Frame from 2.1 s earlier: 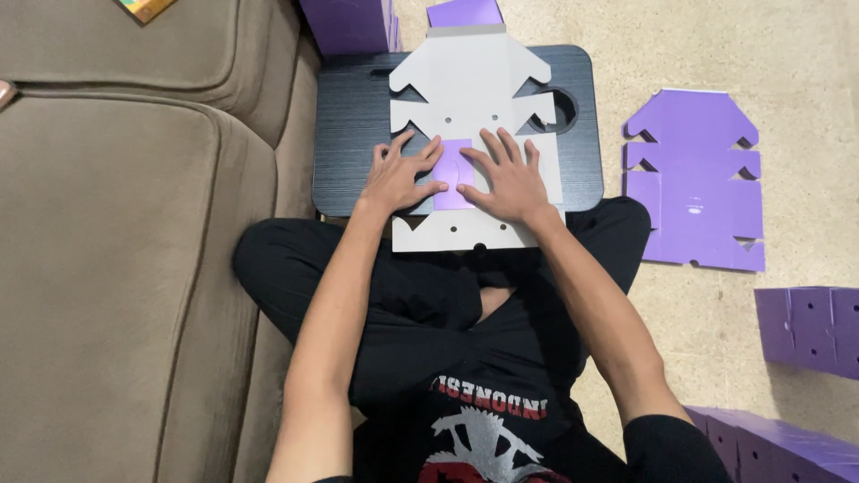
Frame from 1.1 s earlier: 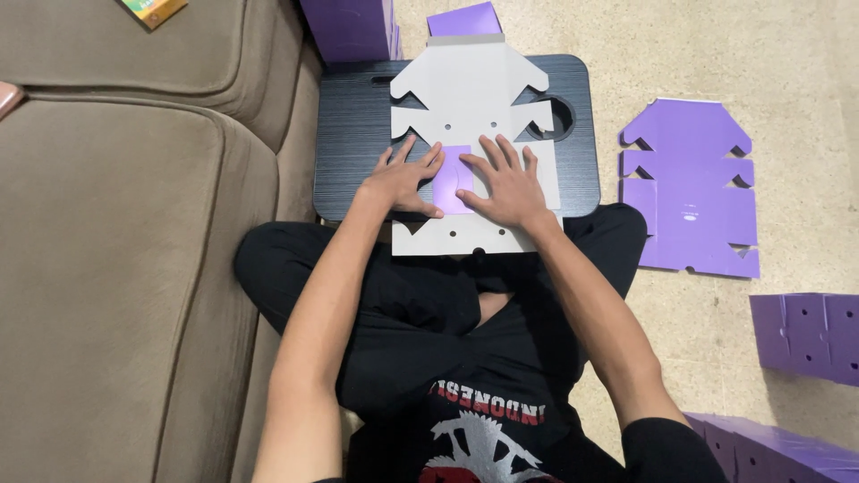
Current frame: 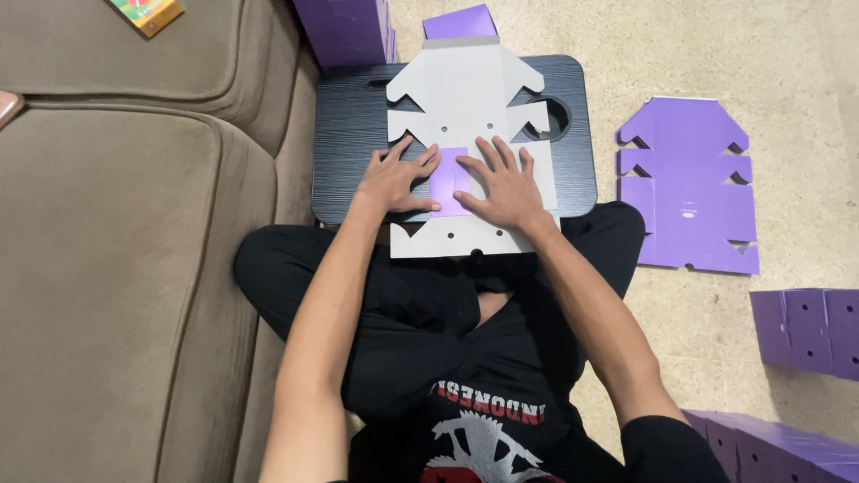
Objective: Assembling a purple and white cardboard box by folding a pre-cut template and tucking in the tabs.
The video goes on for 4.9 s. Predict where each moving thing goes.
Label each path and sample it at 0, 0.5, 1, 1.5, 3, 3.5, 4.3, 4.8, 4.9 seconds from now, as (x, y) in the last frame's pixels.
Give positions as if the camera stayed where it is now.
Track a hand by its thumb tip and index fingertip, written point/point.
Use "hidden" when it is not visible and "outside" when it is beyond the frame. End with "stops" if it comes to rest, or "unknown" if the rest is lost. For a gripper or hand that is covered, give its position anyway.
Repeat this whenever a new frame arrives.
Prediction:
left hand: (442, 209)/(439, 160) (439, 223)/(439, 160) (438, 175)/(441, 158) (443, 210)/(442, 157) (470, 208)/(463, 193) (467, 212)/(465, 182) (455, 188)/(460, 166) (449, 191)/(449, 158) (447, 185)/(445, 150)
right hand: (452, 195)/(458, 159) (452, 193)/(457, 160) (453, 194)/(457, 160) (451, 194)/(457, 159) (462, 185)/(467, 155) (490, 174)/(474, 163) (579, 136)/(560, 122) (478, 245)/(472, 216) (449, 259)/(448, 216)

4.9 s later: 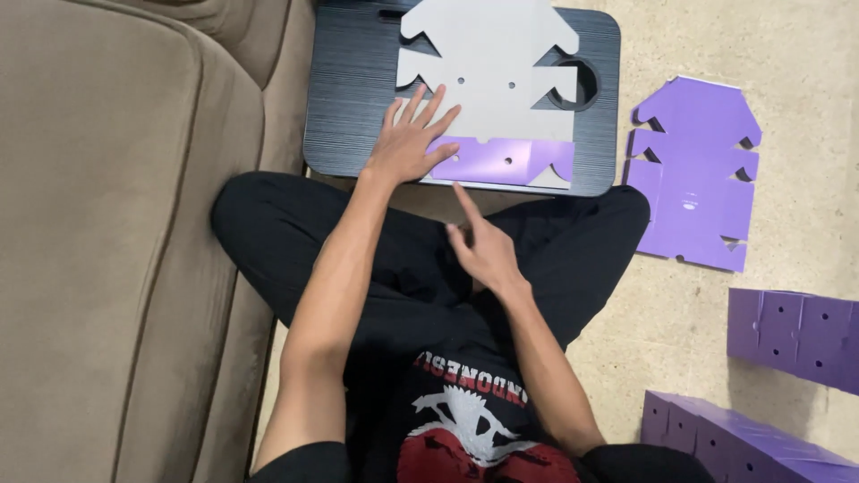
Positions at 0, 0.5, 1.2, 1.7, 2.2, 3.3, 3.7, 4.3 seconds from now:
purple and white cardboard box template: (486, 98) (486, 99) (487, 98) (490, 96) (491, 95) (488, 96) (551, 101) (528, 118)
left hand: (459, 147)/(460, 106) (463, 158)/(463, 109) (464, 161)/(463, 109) (462, 184)/(463, 112) (456, 181)/(462, 109) (429, 184)/(476, 115) (459, 119)/(472, 120) (406, 153)/(422, 144)
right hand: (453, 229)/(457, 182) (444, 218)/(442, 178) (528, 219)/(512, 176) (474, 208)/(477, 181) (523, 182)/(541, 173) (518, 194)/(535, 145) (515, 209)/(517, 195) (467, 151)/(471, 121)

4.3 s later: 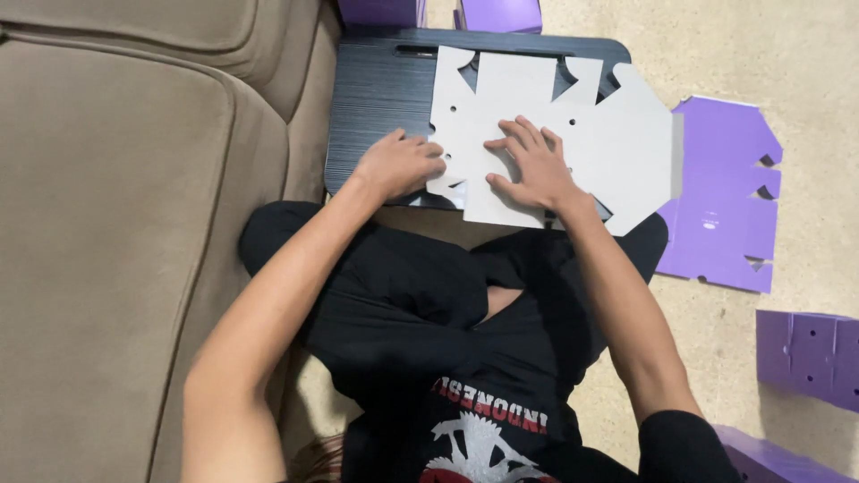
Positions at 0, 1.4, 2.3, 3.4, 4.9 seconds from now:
left hand: (425, 178)/(440, 170) (433, 182)/(439, 168) (427, 186)/(437, 162) (451, 64)/(439, 78) (448, 130)/(441, 106)
right hand: (483, 177)/(488, 148) (450, 183)/(480, 148) (455, 184)/(482, 147) (444, 193)/(478, 147) (454, 144)/(454, 112)

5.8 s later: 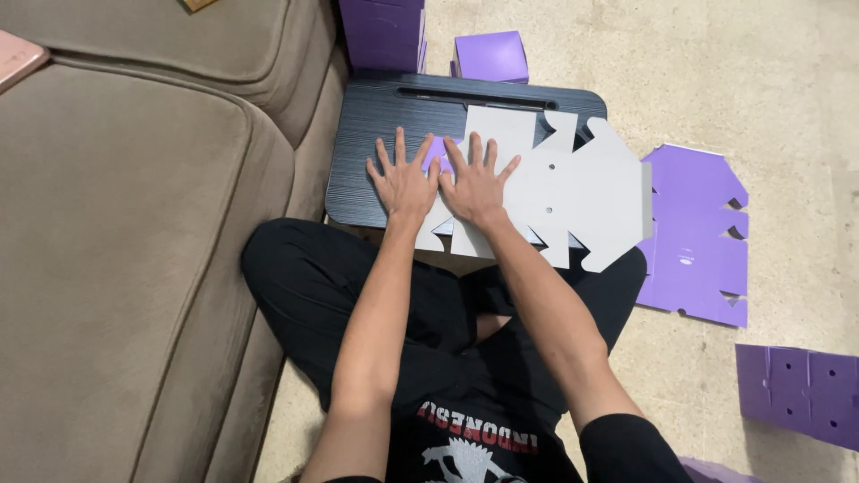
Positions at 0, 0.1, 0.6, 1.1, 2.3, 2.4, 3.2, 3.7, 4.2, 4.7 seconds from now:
purple and white cardboard box template: (526, 186) (526, 186) (526, 185) (523, 181) (508, 180) (511, 175) (501, 169) (497, 165) (488, 164) (479, 163)
left hand: (438, 159)/(431, 139) (437, 159)/(431, 138) (437, 158)/(430, 137) (455, 178)/(427, 136) (450, 226)/(460, 215) (458, 207)/(466, 196) (465, 192)/(465, 198) (468, 205)/(464, 201) stops
right hand: (446, 174)/(446, 141) (446, 173)/(447, 140) (447, 170)/(456, 138) (535, 233)/(540, 211) (543, 239)/(536, 231) (551, 236)/(546, 225) (524, 210)/(518, 181) (510, 209)/(496, 174) (489, 214)/(472, 182) (487, 224)/(486, 185)

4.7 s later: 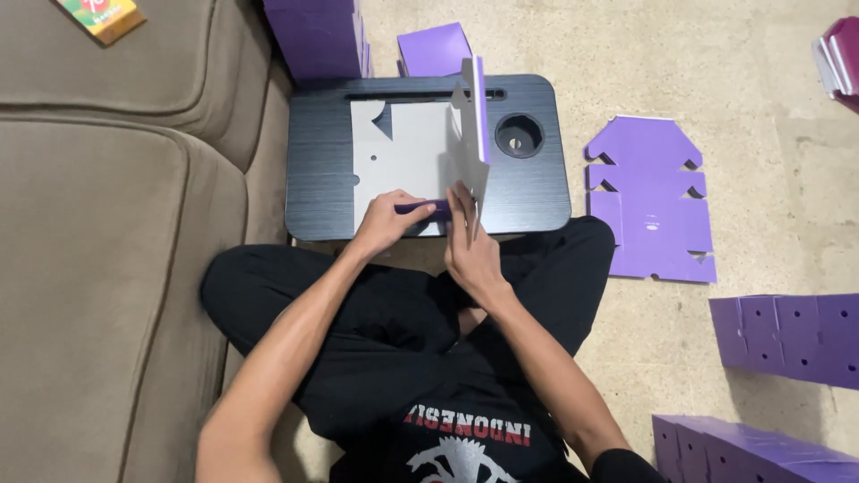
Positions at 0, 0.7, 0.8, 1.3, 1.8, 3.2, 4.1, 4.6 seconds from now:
purple and white cardboard box template: (436, 164) (467, 157) (471, 154) (454, 151) (445, 155) (478, 149) (455, 169) (423, 155)
left hand: (434, 210)/(430, 203) (405, 181)/(407, 161) (356, 182)/(389, 162) (402, 189)/(396, 177) (411, 183)/(396, 162) (442, 168)/(435, 168) (409, 188)/(422, 190) (376, 224)/(425, 200)
right hand: (452, 224)/(446, 185) (496, 181)/(479, 178) (500, 175)/(485, 171) (478, 183)/(462, 181) (459, 191)/(445, 183) (507, 180)/(517, 175) (435, 225)/(460, 226) (462, 235)/(480, 196)

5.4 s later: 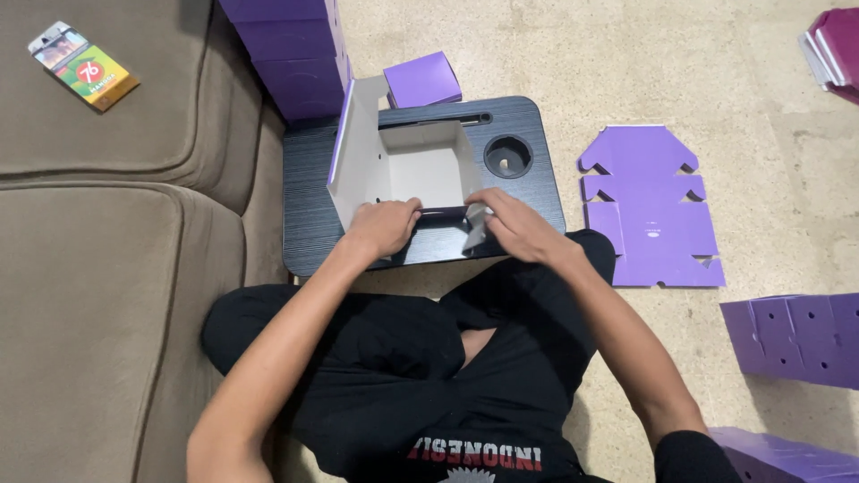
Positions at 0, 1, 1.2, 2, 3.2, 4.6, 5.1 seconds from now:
purple and white cardboard box template: (408, 174) (407, 176) (401, 179) (428, 168) (413, 173) (423, 198) (435, 191)
left hand: (416, 213)/(419, 209) (426, 220)/(417, 216) (426, 223)/(420, 217) (391, 206)/(401, 182) (413, 183)/(382, 170) (374, 203)/(376, 182) (388, 185)/(371, 179)
right hand: (490, 219)/(466, 200) (437, 216)/(435, 199) (435, 222)/(428, 203) (461, 187)/(468, 182) (458, 182)/(448, 168) (473, 181)/(482, 153) (488, 171)/(485, 155)

